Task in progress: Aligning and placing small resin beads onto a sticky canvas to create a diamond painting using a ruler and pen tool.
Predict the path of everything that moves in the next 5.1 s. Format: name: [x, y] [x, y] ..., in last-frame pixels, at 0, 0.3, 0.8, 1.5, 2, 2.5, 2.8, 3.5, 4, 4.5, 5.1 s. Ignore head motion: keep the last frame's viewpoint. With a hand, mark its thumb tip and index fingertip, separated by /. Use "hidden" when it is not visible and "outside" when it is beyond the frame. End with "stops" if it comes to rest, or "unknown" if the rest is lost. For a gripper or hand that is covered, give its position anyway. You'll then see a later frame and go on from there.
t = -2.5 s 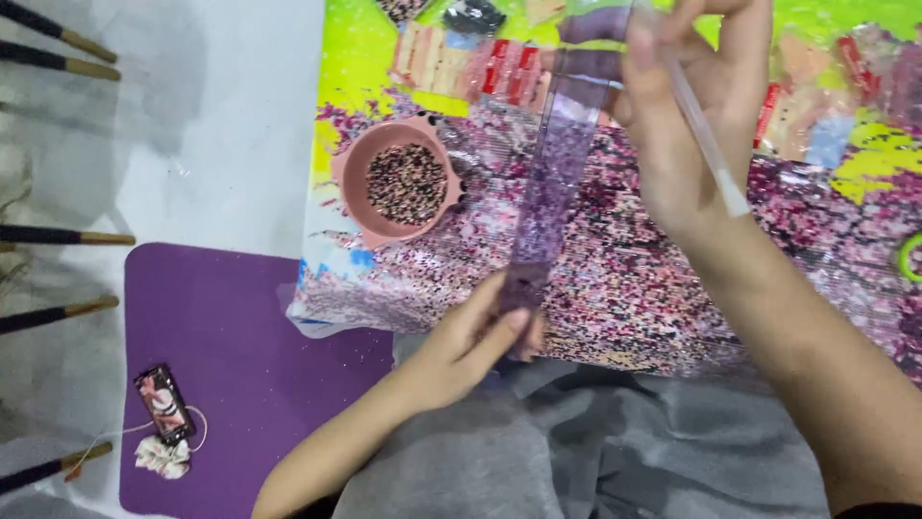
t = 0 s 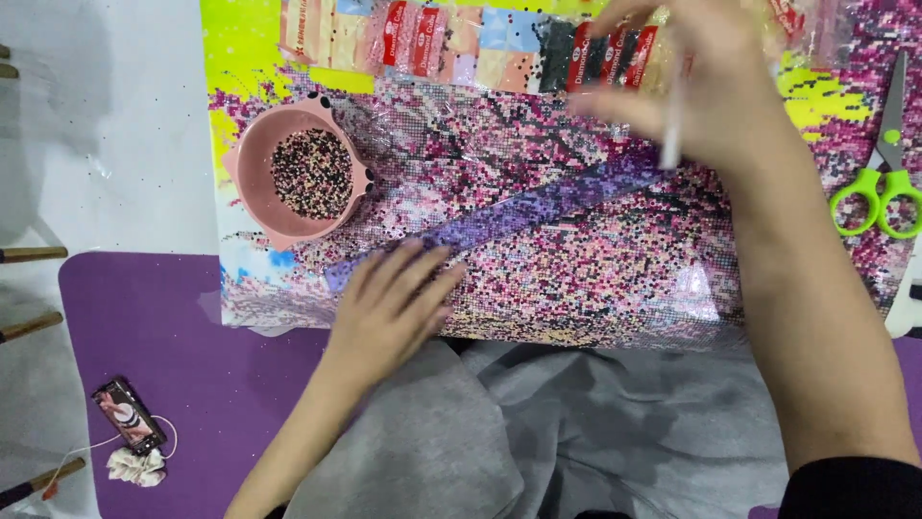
translucent purple ruler: [504, 218] [499, 225] [493, 224] [491, 229] [490, 227] [490, 227] [491, 228] [481, 223] [474, 219] [484, 230] [477, 226]
white pen tool: [676, 98] [585, 117] [590, 118] [567, 152] [569, 144] [569, 148] [589, 134] [595, 123] [581, 132] [588, 139] [593, 135]
left hand: [452, 304]/[458, 267] [477, 306]/[481, 251] [480, 299]/[478, 248] [483, 298]/[481, 247] [483, 297]/[481, 247] [482, 297]/[482, 247] [484, 299]/[482, 248] [486, 311]/[471, 245] [481, 304]/[465, 242] [480, 304]/[473, 253] [482, 313]/[457, 247]
right hand: [573, 110]/[608, 38] [546, 223]/[508, 91] [608, 97]/[540, 36] [515, 149]/[546, 193] [520, 139]/[530, 175] [515, 144]/[536, 183] [528, 124]/[547, 165] [531, 113]/[519, 115] [526, 122]/[517, 139] [527, 128]/[534, 167] [544, 125]/[533, 162]

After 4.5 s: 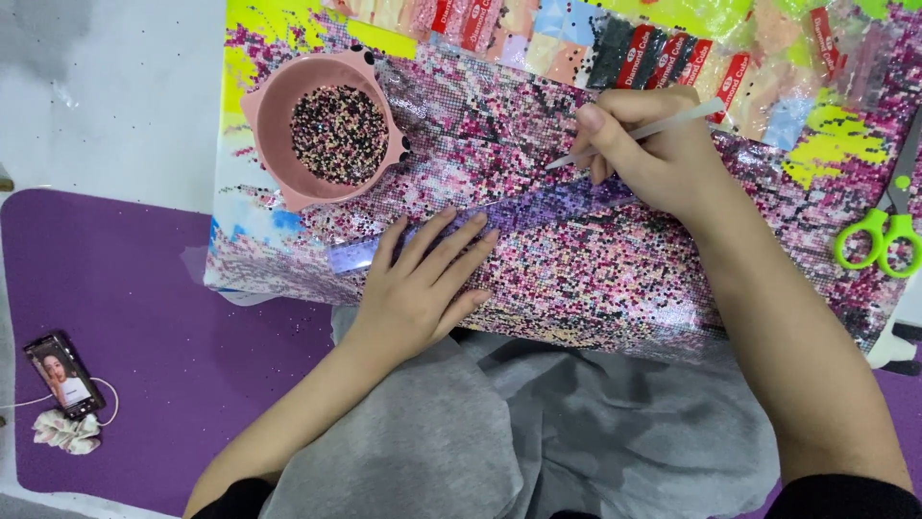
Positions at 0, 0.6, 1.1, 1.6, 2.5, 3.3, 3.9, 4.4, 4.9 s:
translucent purple ruler: [509, 215] [500, 210] [508, 214] [511, 216] [493, 217] [498, 216] [507, 216] [512, 213] [529, 193]
white pen tool: [635, 136] [643, 132] [644, 117] [657, 114] [654, 114] [665, 107] [715, 89] [751, 69] [749, 56]
left hand: [493, 290]/[495, 237] [493, 300]/[478, 229] [488, 301]/[482, 237] [482, 300]/[469, 226] [428, 251]/[449, 242] [413, 264]/[423, 240] [412, 265]/[428, 247] [413, 267]/[435, 250] [405, 271]/[420, 248]
right hand: [578, 115]/[571, 157] [599, 113]/[572, 151] [605, 95]/[580, 108] [618, 88]/[588, 98] [615, 107]/[585, 115] [622, 95]/[599, 113] [688, 55]/[639, 95] [740, 26]/[666, 64] [733, 24]/[671, 76]

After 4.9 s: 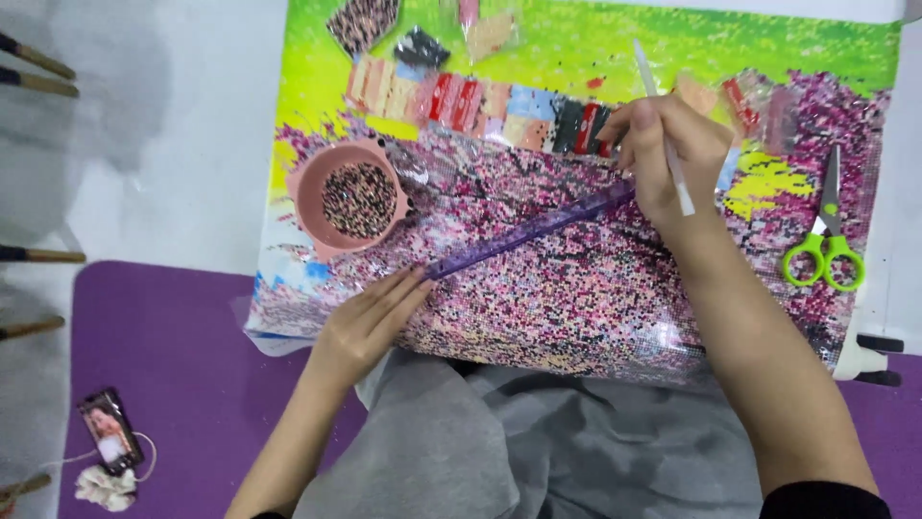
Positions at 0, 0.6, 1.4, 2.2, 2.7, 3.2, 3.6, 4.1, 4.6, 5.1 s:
translucent purple ruler: [511, 238] [534, 226] [479, 192] [496, 236] stops
white pen tool: [663, 127] hidden hidden hidden hidden outside [827, 64] [804, 257] [800, 204] [833, 218]
left hand: [416, 310]/[427, 288] [445, 315]/[447, 286] [398, 283]/[423, 248] [784, 484]/[759, 459] [763, 389]/[733, 390] [723, 283]/[664, 295] [652, 259]/[621, 283] [357, 167]/[349, 178] [343, 197]/[347, 198] [353, 165]/[369, 149]
right hand: [642, 108]/[613, 144] outside unknown

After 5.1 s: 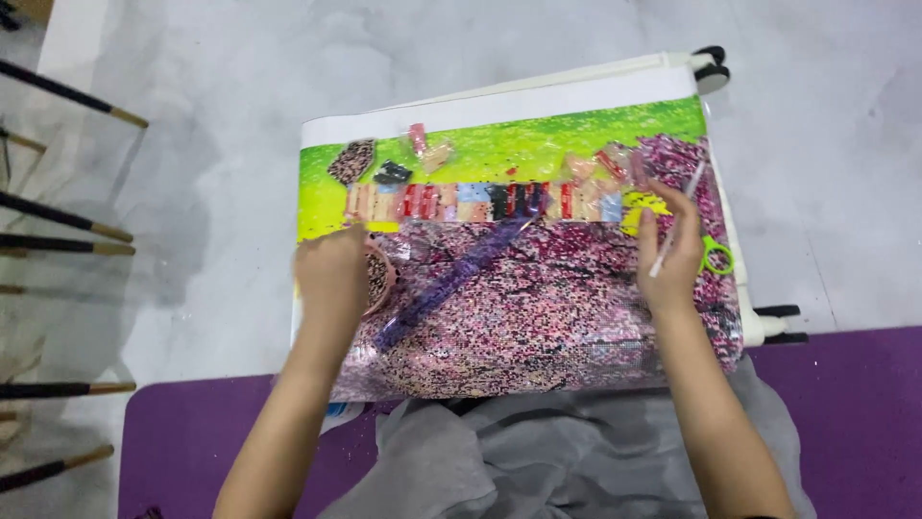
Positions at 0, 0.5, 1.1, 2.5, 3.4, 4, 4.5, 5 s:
translucent purple ruler: [461, 274] [473, 256] [499, 285] [503, 292] stops
white pen tool: [677, 219] [679, 220] [689, 225] [727, 226] [674, 226] [524, 209] [531, 213] [536, 208]
left hand: [352, 253]/[362, 240] [472, 276]/[474, 245] [498, 303]/[506, 280] [533, 234]/[489, 183] [511, 224]/[490, 191] [493, 219]/[494, 191] [492, 223]/[495, 190] [499, 226]/[500, 186]
right hand: [646, 208]/[655, 187] [651, 208]/[656, 193] [668, 207]/[668, 196] [719, 218]/[726, 187] [649, 215]/[647, 204] [509, 225]/[516, 213] [514, 212]/[505, 201] [514, 206]/[530, 219]

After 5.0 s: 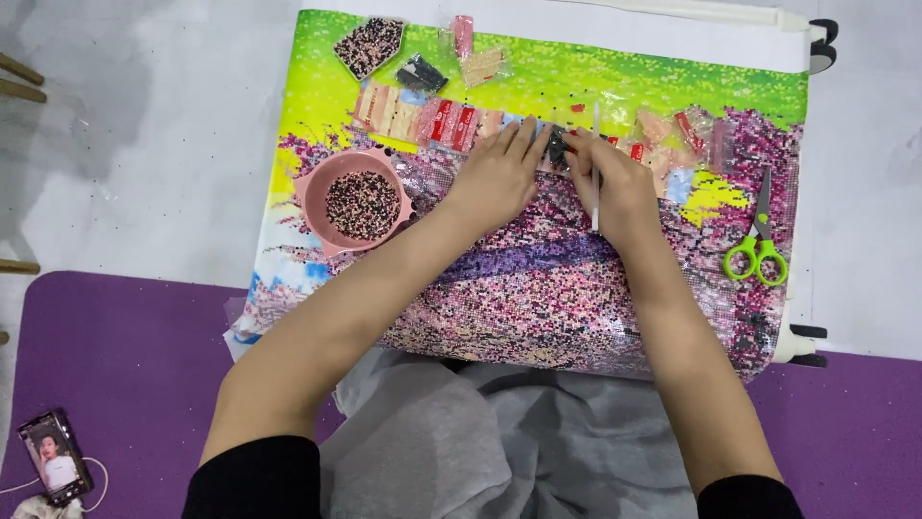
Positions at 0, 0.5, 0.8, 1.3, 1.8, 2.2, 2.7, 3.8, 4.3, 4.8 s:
white pen tool: [595, 166] [598, 165] [600, 162] [594, 179] [583, 168] [564, 171] [566, 166] [583, 164] [576, 160] [583, 155]
left hand: [531, 177]/[548, 127] [571, 199]/[542, 130] [563, 188]/[540, 126] [565, 198]/[547, 124] [556, 198]/[542, 130] [555, 197]/[538, 135] [549, 188]/[539, 133] [345, 179]/[343, 178] [335, 196]/[333, 190] [336, 190]/[336, 186]
right hand: [568, 157]/[584, 178] [568, 155]/[584, 176] [569, 155]/[586, 174] [571, 162]/[576, 161] [565, 170]/[564, 152] [550, 165]/[548, 142] [550, 170]/[555, 156] [554, 160]/[570, 177] [556, 154]/[570, 172] [550, 150]/[570, 160]

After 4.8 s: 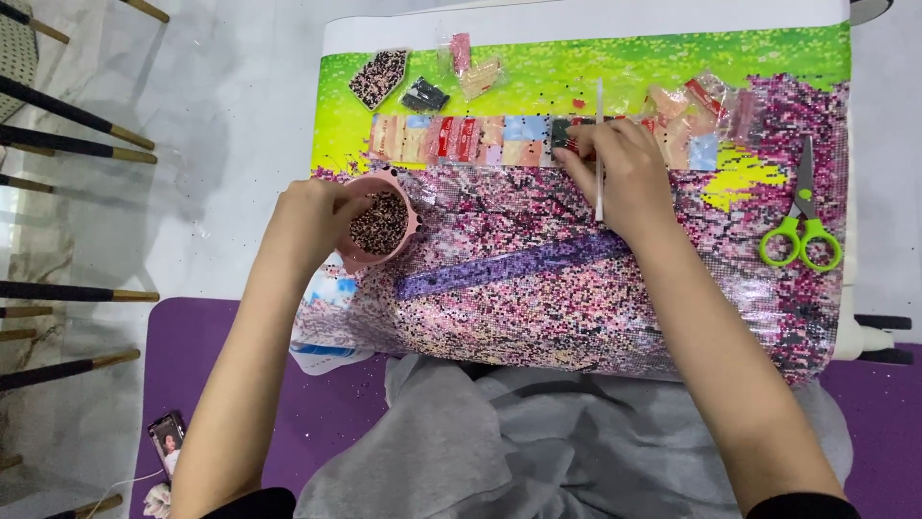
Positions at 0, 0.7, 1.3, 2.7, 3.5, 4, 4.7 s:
left hand: [361, 214]/[362, 209] [359, 203]/[364, 203] [348, 172]/[354, 178] [250, 137]/[314, 166] [229, 156]/[314, 166] [232, 179]/[301, 159] [247, 197]/[314, 166]
right hand: [563, 150]/[585, 157] [588, 148]/[570, 124] [601, 154]/[573, 118] [603, 145]/[585, 128] stops

